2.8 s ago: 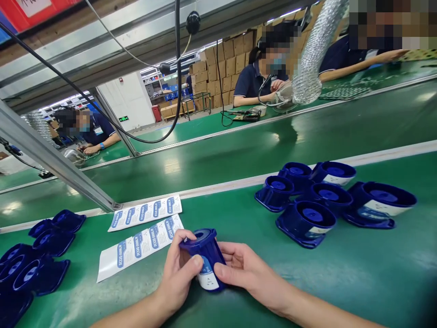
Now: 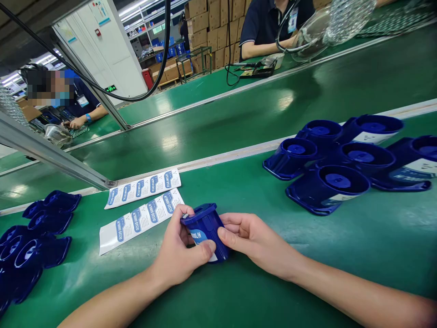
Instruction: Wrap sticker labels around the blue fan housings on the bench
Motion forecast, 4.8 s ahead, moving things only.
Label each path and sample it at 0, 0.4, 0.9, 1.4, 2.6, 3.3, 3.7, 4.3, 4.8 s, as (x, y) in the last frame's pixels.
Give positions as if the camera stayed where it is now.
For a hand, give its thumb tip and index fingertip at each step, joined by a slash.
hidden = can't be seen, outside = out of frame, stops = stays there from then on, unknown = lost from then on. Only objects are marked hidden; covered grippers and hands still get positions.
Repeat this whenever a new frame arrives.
left hand: (217, 242)/(192, 221) (211, 244)/(195, 221) (214, 243)/(193, 221) (213, 253)/(193, 221) (212, 252)/(193, 220) (211, 247)/(194, 220) (212, 250)/(194, 221) (213, 247)/(194, 219) (211, 253)/(194, 221)

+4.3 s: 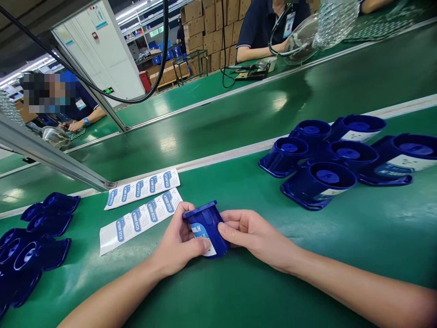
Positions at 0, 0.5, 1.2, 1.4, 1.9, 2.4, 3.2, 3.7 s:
left hand: (213, 242)/(194, 216) (211, 248)/(194, 219) (212, 232)/(195, 206) (220, 248)/(199, 211) (227, 258)/(190, 207) (222, 246)/(192, 208) (208, 238)/(181, 201) (205, 240)/(185, 211)
right hand: (214, 232)/(209, 232) (214, 235)/(207, 229) (212, 233)/(205, 227) (214, 230)/(206, 226) (213, 224)/(200, 220) (213, 223)/(199, 222) (210, 282)/(196, 214) (207, 278)/(191, 221)

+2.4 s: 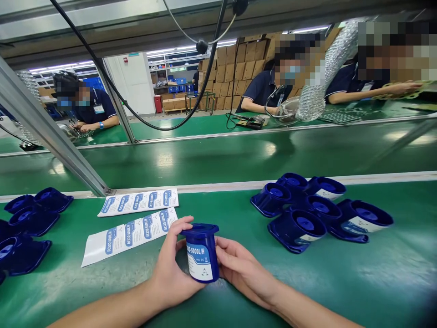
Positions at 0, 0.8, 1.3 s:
left hand: (214, 273)/(193, 229) (201, 262)/(184, 220) (198, 264)/(189, 231)
right hand: (212, 247)/(197, 244) (201, 307)/(192, 236) (198, 303)/(187, 242)

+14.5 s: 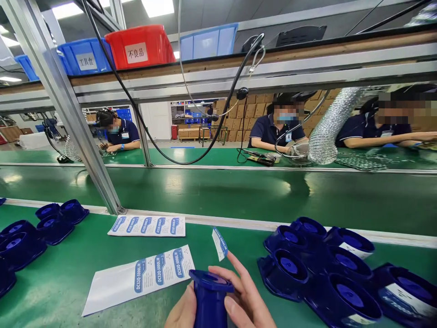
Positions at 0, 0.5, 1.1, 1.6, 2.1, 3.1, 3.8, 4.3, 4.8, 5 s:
blue fan housing: (211, 299) (207, 296) (184, 272) (196, 284) stops
blue and white sticker label: (220, 243) (217, 242) (233, 235) (234, 281) (225, 295) (223, 300) (223, 298) (222, 300) (226, 295) (222, 297)
right hand: (230, 290)/(226, 256) outside/(219, 258) (241, 274)/(243, 246) (241, 271)/(241, 279) (232, 281)/(238, 299) (229, 288)/(236, 306) (228, 283)/(235, 305) (229, 286)/(234, 304) (232, 282)/(240, 303) (230, 282)/(236, 304)

